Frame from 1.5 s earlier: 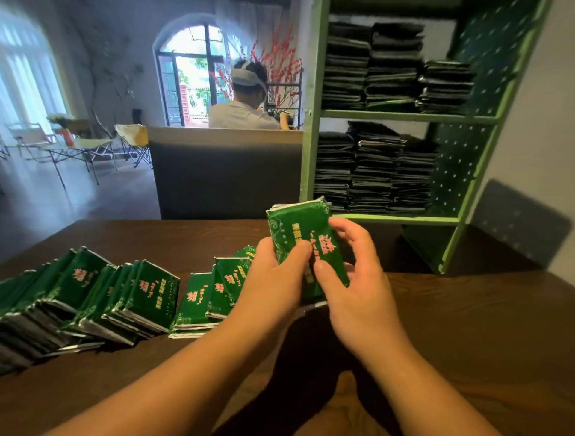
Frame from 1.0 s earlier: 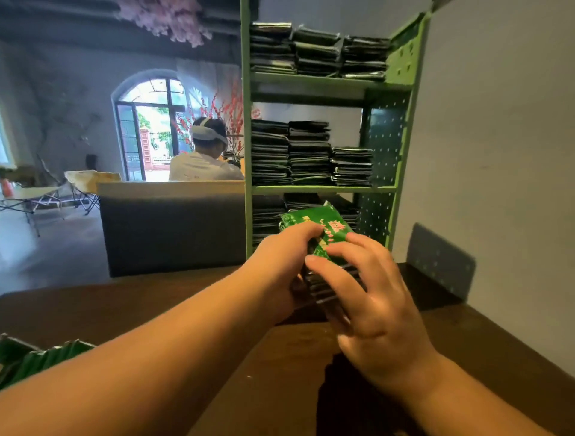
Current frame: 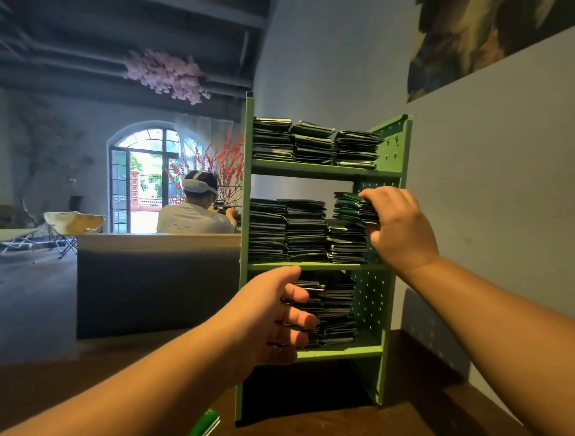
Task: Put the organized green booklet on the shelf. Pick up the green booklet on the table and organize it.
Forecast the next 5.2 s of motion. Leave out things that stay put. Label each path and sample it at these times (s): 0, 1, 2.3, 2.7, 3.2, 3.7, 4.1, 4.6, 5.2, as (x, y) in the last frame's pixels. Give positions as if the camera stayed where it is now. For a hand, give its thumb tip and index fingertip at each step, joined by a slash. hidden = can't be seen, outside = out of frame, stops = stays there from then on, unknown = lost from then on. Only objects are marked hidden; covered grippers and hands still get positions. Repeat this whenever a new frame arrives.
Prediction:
stack of green booklets: (358, 209) (342, 211) (276, 254) hidden hidden hidden hidden hidden hidden
left hand: (298, 270)/(308, 302) (269, 285)/(289, 327) outside outside outside outside outside/(177, 426) outside outside
right hand: (379, 227)/(363, 196) (338, 227)/(335, 197) outside/(26, 405) outside outside outside/(97, 431) outside outside outside

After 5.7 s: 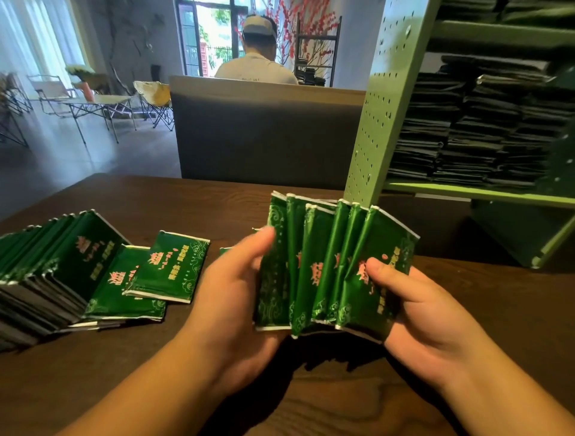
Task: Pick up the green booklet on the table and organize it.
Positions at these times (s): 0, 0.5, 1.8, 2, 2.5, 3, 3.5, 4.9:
stack of green booklets: (332, 268) (352, 255) (351, 258) (338, 253) (346, 270) (340, 271) (349, 265) (354, 291)
left hand: (290, 242)/(326, 231) (296, 246)/(323, 222) (300, 271)/(309, 243) (286, 266)/(299, 232) (323, 247)/(312, 225) (335, 266)/(328, 238) (315, 276)/(318, 233) (340, 332)/(325, 231)
right hand: (366, 270)/(343, 246) (380, 258)/(375, 238) (395, 243)/(359, 229) (408, 251)/(368, 225) (386, 277)/(354, 272) (366, 266)/(339, 245) (373, 256)/(381, 252) (359, 333)/(351, 227)

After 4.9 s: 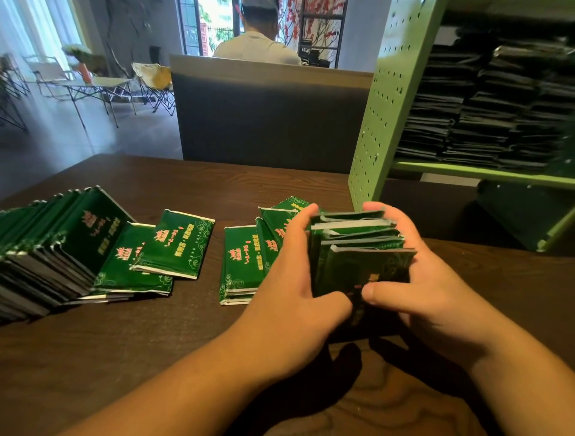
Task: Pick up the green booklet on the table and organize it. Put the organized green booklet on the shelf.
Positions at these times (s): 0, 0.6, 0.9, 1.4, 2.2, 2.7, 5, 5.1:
stack of green booklets: (359, 265) (357, 245) (353, 231) (505, 47) outside outside hidden hidden
left hand: (345, 304)/(331, 206) (351, 273)/(340, 208) (371, 233)/(350, 179) (515, 51)/(520, 29) outside outside (361, 15)/(375, 10) (361, 21)/(373, 20)
right hand: (364, 304)/(357, 202) (350, 273)/(368, 194) (368, 225)/(388, 176) (571, 78)/outside outside outside unknown

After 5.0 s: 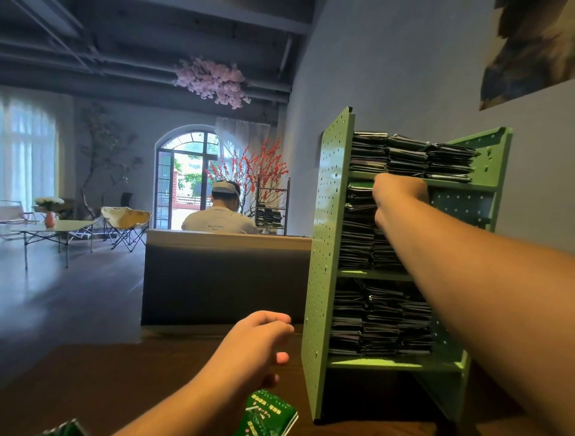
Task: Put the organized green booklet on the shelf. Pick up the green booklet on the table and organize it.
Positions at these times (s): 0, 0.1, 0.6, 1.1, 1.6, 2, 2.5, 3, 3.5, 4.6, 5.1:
stack of green booklets: (268, 417) (268, 417) (268, 417) (268, 417) (268, 417) (268, 417) (268, 417) (268, 417) (268, 417) outside outside
left hand: (288, 329)/(295, 323) (289, 330)/(295, 326) (287, 340)/(297, 344) (284, 350)/(293, 354) (278, 367)/(285, 369) (284, 379)/(284, 375) (266, 370)/(275, 368) (271, 354)/(282, 354) (237, 395)/(240, 386) outside outside

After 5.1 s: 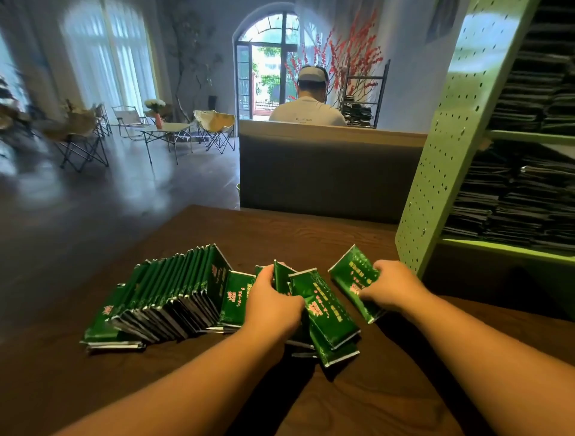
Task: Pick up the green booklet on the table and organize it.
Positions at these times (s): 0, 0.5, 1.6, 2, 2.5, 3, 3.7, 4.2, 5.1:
stack of green booklets: (323, 310) (379, 304) (409, 312) (417, 306) (412, 317) (412, 308) (418, 304) (410, 306) (405, 304)
left hand: (301, 301)/(298, 274) (353, 296)/(352, 265) (378, 302)/(381, 283) (373, 288)/(375, 281) (388, 300)/(393, 297) (389, 303)/(396, 290) (400, 297)/(399, 279) (404, 314)/(394, 286) (399, 311)/(404, 284)
right hand: (354, 293)/(365, 281) (402, 308)/(391, 286) (420, 324)/(413, 298) (442, 304)/(429, 282) (427, 309)/(405, 295) (437, 307)/(422, 288) (434, 314)/(413, 291) (429, 315)/(413, 295) (410, 322)/(415, 296)

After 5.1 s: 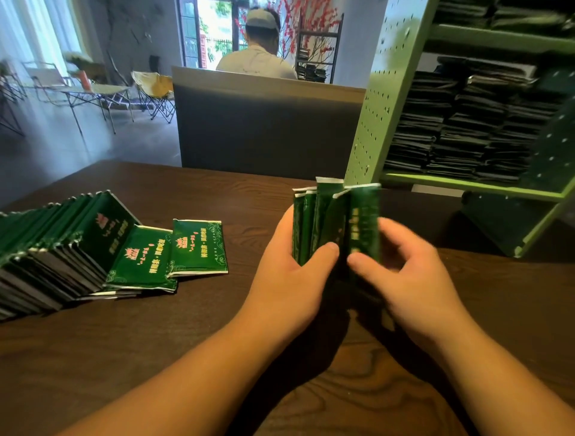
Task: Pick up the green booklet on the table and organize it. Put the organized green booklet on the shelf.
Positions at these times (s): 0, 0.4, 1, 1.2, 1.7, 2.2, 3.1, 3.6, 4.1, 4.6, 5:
stack of green booklets: (336, 234) (336, 250) (348, 260) (352, 260) (338, 264) (351, 234) outside outside outside outside outside
left hand: (332, 246)/(336, 212) (359, 276)/(335, 218) (350, 287)/(332, 229) (345, 292)/(332, 237) (336, 285)/(324, 234) (362, 235)/(340, 209) outside outside outside outside (558, 3)/outside
right hand: (343, 256)/(349, 224) (346, 261)/(358, 205) (347, 288)/(345, 229) (350, 280)/(353, 226) (333, 289)/(335, 236) (349, 246)/(356, 206) outside outside outside outside outside

